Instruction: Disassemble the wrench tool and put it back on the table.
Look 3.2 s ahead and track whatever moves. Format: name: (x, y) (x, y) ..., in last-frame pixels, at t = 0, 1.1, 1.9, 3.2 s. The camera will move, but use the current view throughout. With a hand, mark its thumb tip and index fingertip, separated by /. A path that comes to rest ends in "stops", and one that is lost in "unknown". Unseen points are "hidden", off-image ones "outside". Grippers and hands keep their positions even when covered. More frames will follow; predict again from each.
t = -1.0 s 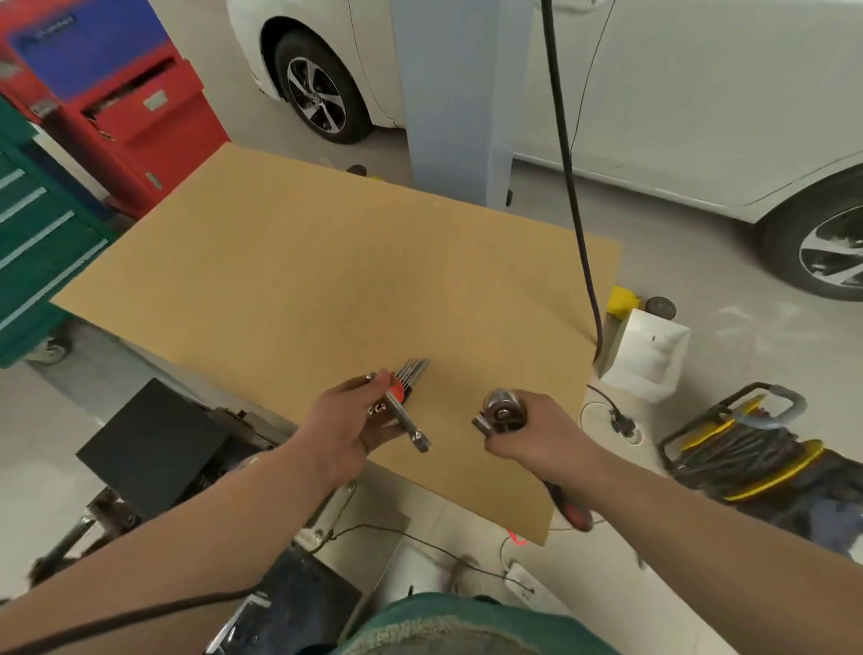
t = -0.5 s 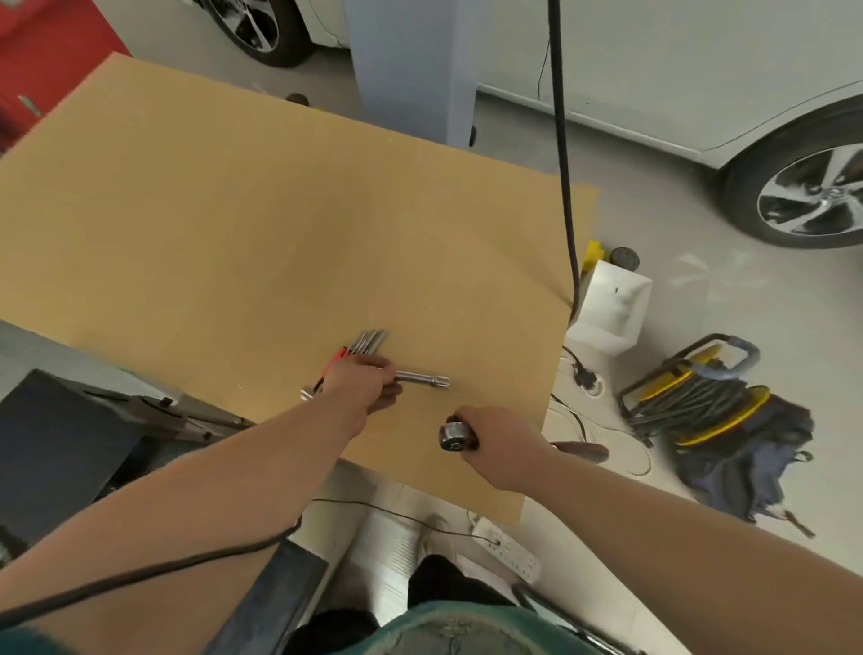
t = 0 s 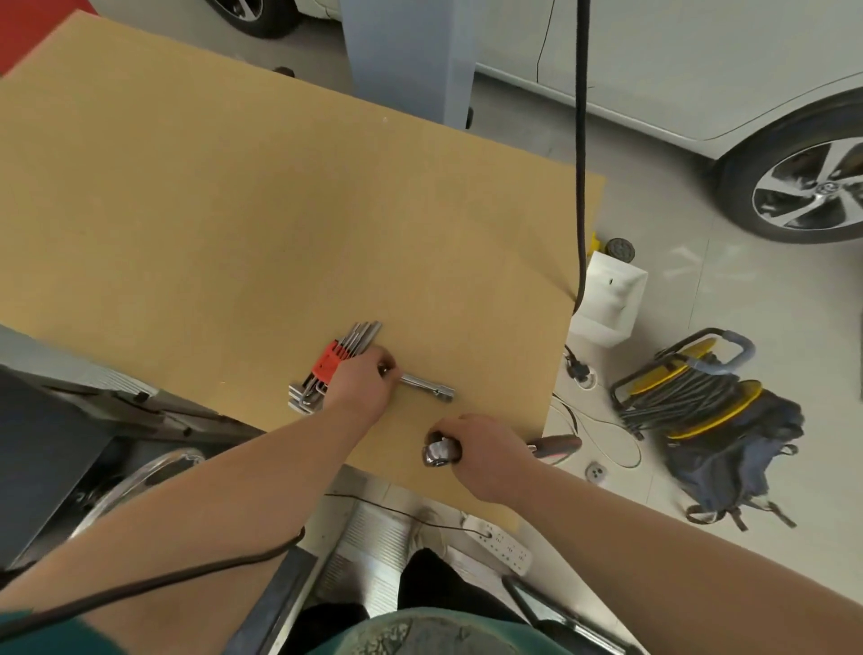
chrome extension bar: (417, 382) (394, 390) stops
ratchet wrench with black and red handle: (502, 448) (428, 443) (430, 436) (424, 425)
small chrome socket: hidden (362, 398) (479, 385) hidden
left hand: (396, 367)/(393, 364) (364, 433)/(357, 426) (378, 401)/(357, 380) (399, 470)/(406, 419)
right hand: (462, 452)/(428, 440) (370, 425)/(370, 419) (505, 395)/(480, 369) (455, 431)/(438, 410)

